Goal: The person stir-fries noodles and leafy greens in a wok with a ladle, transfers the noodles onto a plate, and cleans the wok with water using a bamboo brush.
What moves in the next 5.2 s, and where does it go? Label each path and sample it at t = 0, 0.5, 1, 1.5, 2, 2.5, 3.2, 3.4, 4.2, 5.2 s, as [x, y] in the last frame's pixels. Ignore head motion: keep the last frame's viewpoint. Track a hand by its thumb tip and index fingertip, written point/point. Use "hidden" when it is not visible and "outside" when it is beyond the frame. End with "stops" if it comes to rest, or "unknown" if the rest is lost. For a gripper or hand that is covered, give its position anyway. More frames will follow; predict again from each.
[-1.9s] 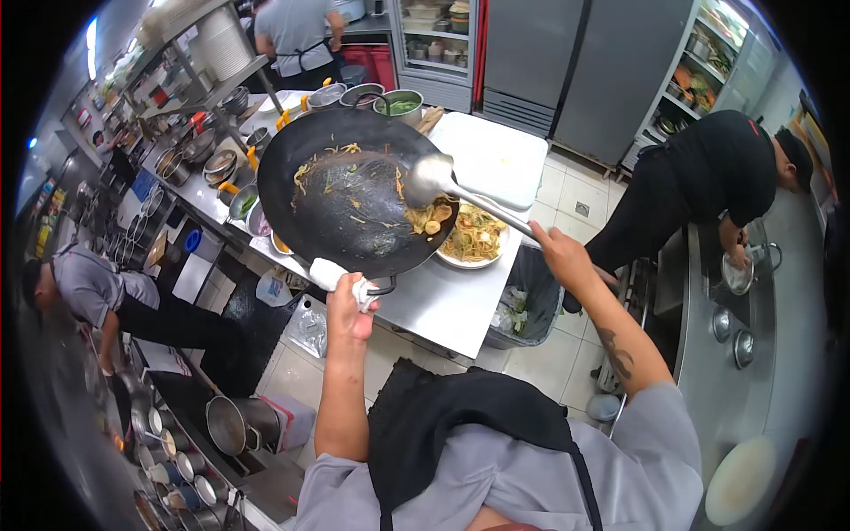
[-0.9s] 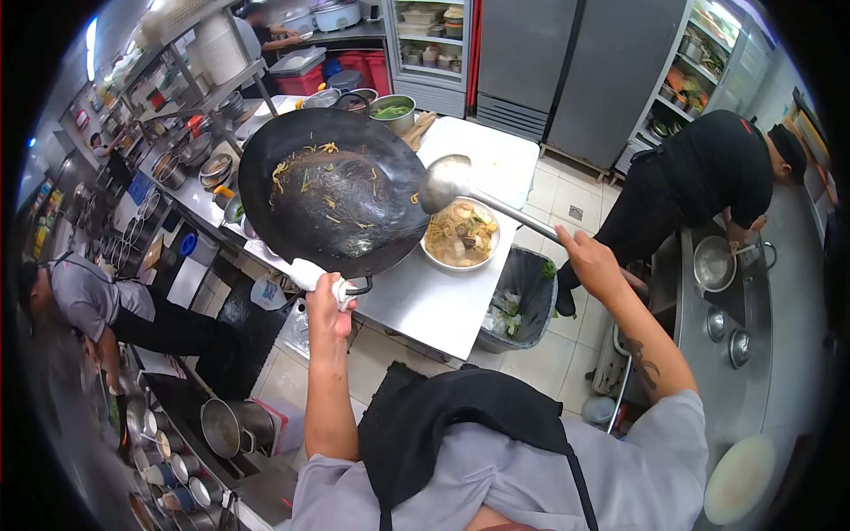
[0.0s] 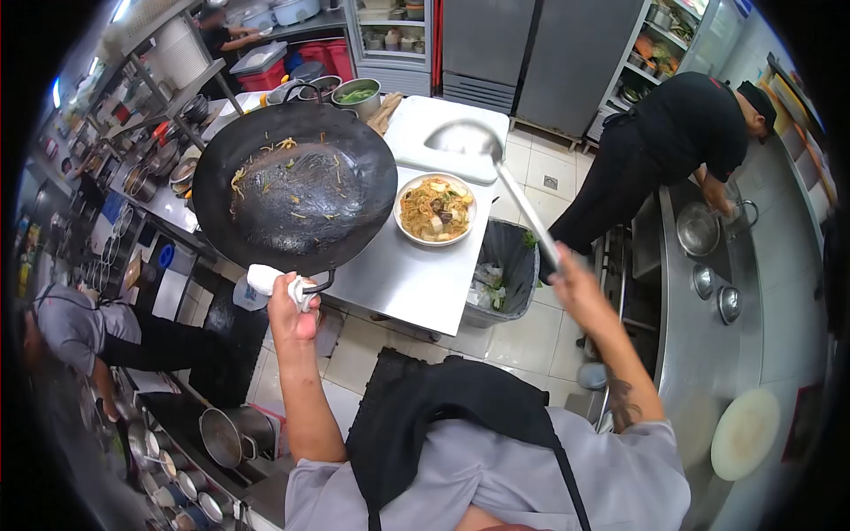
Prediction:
black wok: [295, 189] [297, 193] [244, 327] outside outside outside outside stops
long steel ladle with wooden handle: [513, 190] [529, 177] [475, 236] [331, 414] [248, 520] outside outside outside outside outside
white cloth: [278, 284] [292, 298] [285, 454] outside outside outside outside outside outside outside
left hand: [290, 272]/[292, 276] [309, 282]/[311, 285] [282, 445]/[292, 444] outside outside outside outside outside outside outside
right hand: [557, 276]/[560, 244] [570, 252]/[564, 231] [518, 287]/[497, 275] [389, 401]/[373, 409] [295, 498]/[290, 499] [268, 530]/outside [240, 523]/outside [245, 517]/[241, 524] outside outside

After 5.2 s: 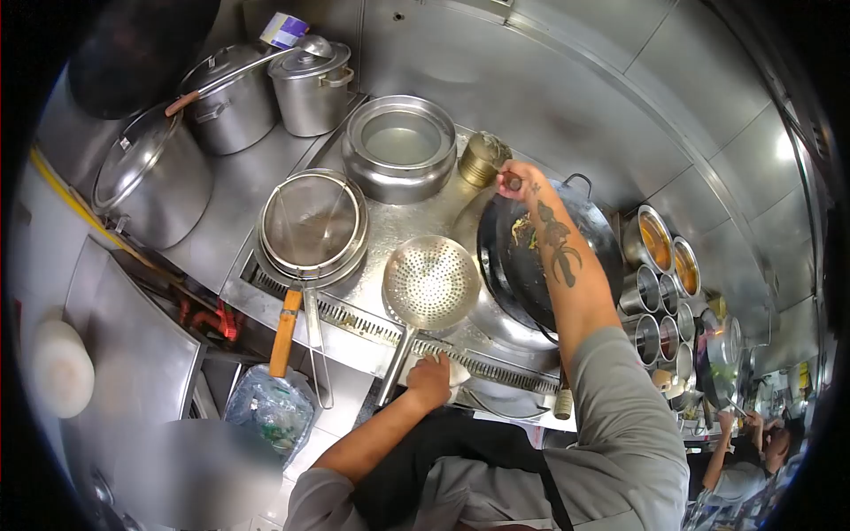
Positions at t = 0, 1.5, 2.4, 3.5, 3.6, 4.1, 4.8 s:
long steel ladle with wooden handle: [499, 165] [502, 194] [645, 229] [434, 162] [462, 166] [606, 280] [650, 267]
left hand: [443, 386]/[439, 358] [442, 427]/[443, 414] [380, 432]/[372, 435] [395, 417]/[383, 401] [416, 416]/[403, 395] [458, 416]/[446, 417] [405, 441]/[398, 443]
right hand: [498, 166]/[500, 169] [543, 216]/[519, 212] [633, 305]/[636, 288] [472, 161]/[449, 160] [510, 170]/[482, 167] [632, 296]/[616, 296] [637, 337]/[643, 317]

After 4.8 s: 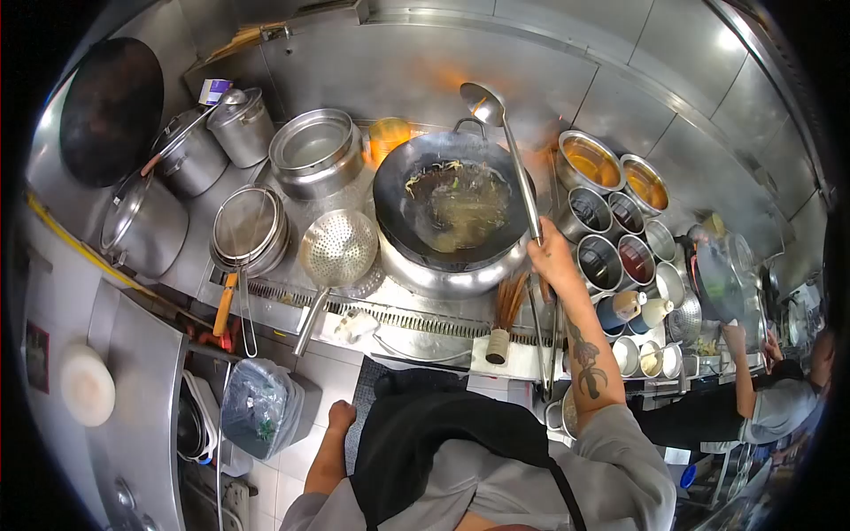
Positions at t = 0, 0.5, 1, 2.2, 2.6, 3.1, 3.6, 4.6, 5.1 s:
long steel ladle with wooden handle: [517, 162] [362, 127] [291, 157] [499, 219] [429, 253] [398, 219] [380, 222] [366, 222] [369, 209]
bamboo wok brush: [505, 320] [505, 320] [505, 320] [505, 320] [505, 320] [513, 312] [456, 200] [444, 208] [458, 210]
left hand: [353, 405]/[349, 409] [336, 423]/[330, 421] [318, 404]/[320, 405] [383, 367]/[383, 374] [415, 274]/[444, 290] [343, 273]/[346, 257] [317, 234]/[321, 229] [308, 237]/[313, 229] [309, 217]/[315, 211]
right hand: [532, 242]/[538, 220] [372, 150]/[372, 155] [307, 151]/[304, 155] [491, 257]/[491, 257] [441, 301]/[434, 307] [502, 324]/[504, 324] [482, 239]/[492, 216] [461, 229]/[475, 217] [474, 228]/[487, 217]

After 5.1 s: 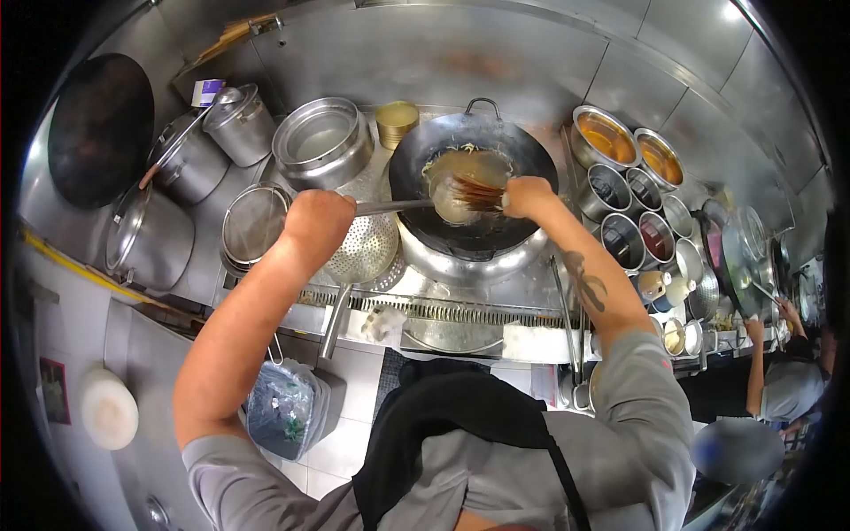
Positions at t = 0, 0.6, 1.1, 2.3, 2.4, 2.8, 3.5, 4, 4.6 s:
long steel ladle with wooden handle: [396, 206] [399, 204] [398, 210] [403, 219] [406, 216] [417, 243] [544, 257] [557, 280] [557, 292]
bamboo wok brush: [483, 196] [472, 189] [470, 178] [514, 174] [493, 159] [511, 184] [675, 191] [689, 242] [513, 202]
left hand: [331, 219]/[336, 212] [335, 205]/[334, 203] [336, 219]/[336, 214] [338, 266]/[336, 267] [340, 260]/[339, 262] [392, 310]/[386, 314] [508, 322]/[512, 305] [545, 337]/[541, 329] [464, 366]/[463, 356]
right hand: [502, 215]/[514, 203] [487, 210]/[496, 203] [488, 206]/[498, 193] [529, 199]/[535, 186] [515, 197]/[521, 183] [525, 203]/[527, 197] [637, 238]/[656, 210] [641, 270]/[659, 242] [539, 226]/[532, 202]

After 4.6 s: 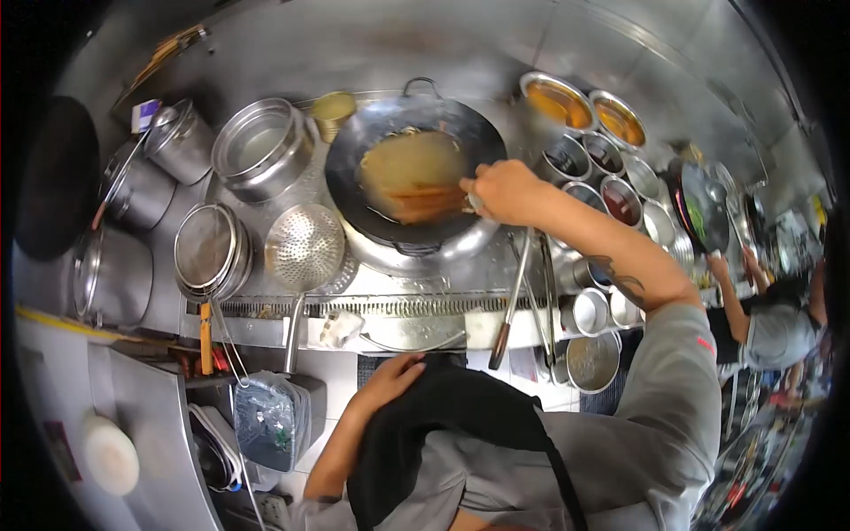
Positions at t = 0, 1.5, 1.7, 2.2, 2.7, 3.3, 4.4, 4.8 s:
bamboo wok brush: [432, 200] [419, 193] [429, 176] [438, 134] [415, 193] [454, 163] [454, 140] [411, 137]
left hand: [423, 368]/[422, 356] [348, 434]/[356, 441] [342, 428]/[348, 436] [348, 445]/[352, 451] [357, 429]/[357, 433] [352, 431]/[352, 441] [349, 420]/[352, 430] [345, 432]/[351, 441]
right hand: [483, 212]/[474, 186] [435, 193]/[448, 179] [445, 184]/[459, 173] [451, 143]/[469, 137] [438, 202]/[449, 192] [471, 169]/[488, 163] [458, 150]/[477, 143] [422, 151]/[440, 150]

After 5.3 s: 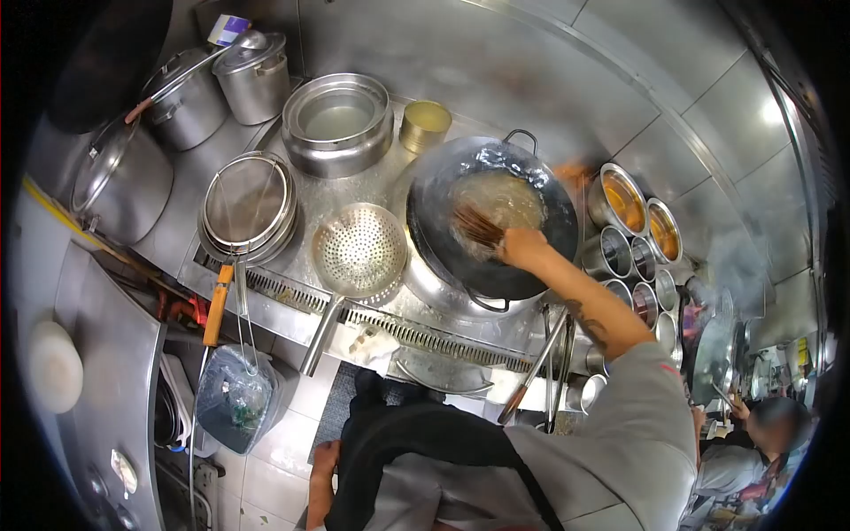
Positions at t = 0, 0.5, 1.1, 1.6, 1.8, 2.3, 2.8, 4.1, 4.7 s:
bamboo wok brush: [481, 228] [489, 188] [485, 177] [549, 212] [534, 228] [497, 172] [496, 209] [503, 215] [533, 206]
right hand: [497, 239]/[509, 234] [503, 218]/[505, 216] [496, 204]/[502, 202] [552, 231]/[566, 233] [552, 240]/[564, 244] [498, 193]/[507, 198] [503, 228]/[517, 228] [508, 234]/[525, 237] [545, 217]/[553, 221]

